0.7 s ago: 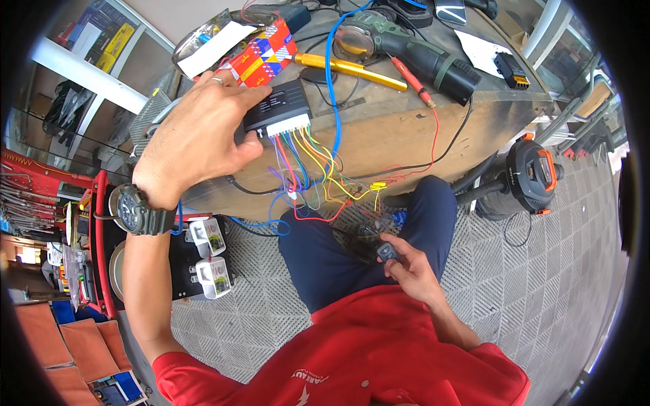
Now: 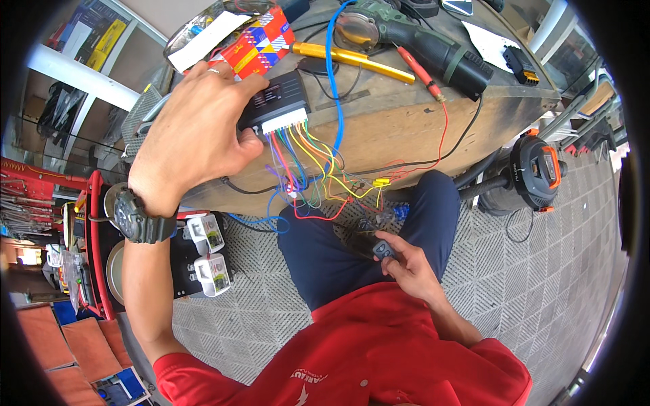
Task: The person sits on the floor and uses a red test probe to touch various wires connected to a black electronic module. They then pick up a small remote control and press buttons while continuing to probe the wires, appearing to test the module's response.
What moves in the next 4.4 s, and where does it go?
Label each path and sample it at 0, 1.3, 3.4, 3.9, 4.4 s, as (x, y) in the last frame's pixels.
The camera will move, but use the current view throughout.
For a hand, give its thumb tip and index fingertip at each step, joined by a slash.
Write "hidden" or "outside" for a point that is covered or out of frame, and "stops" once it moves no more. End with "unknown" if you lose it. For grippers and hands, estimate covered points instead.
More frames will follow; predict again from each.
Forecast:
black electronic module with wires: (274, 103) (242, 115) hidden hidden (219, 133)
left hand: (241, 126)/(257, 80) (187, 151)/(223, 96) unknown

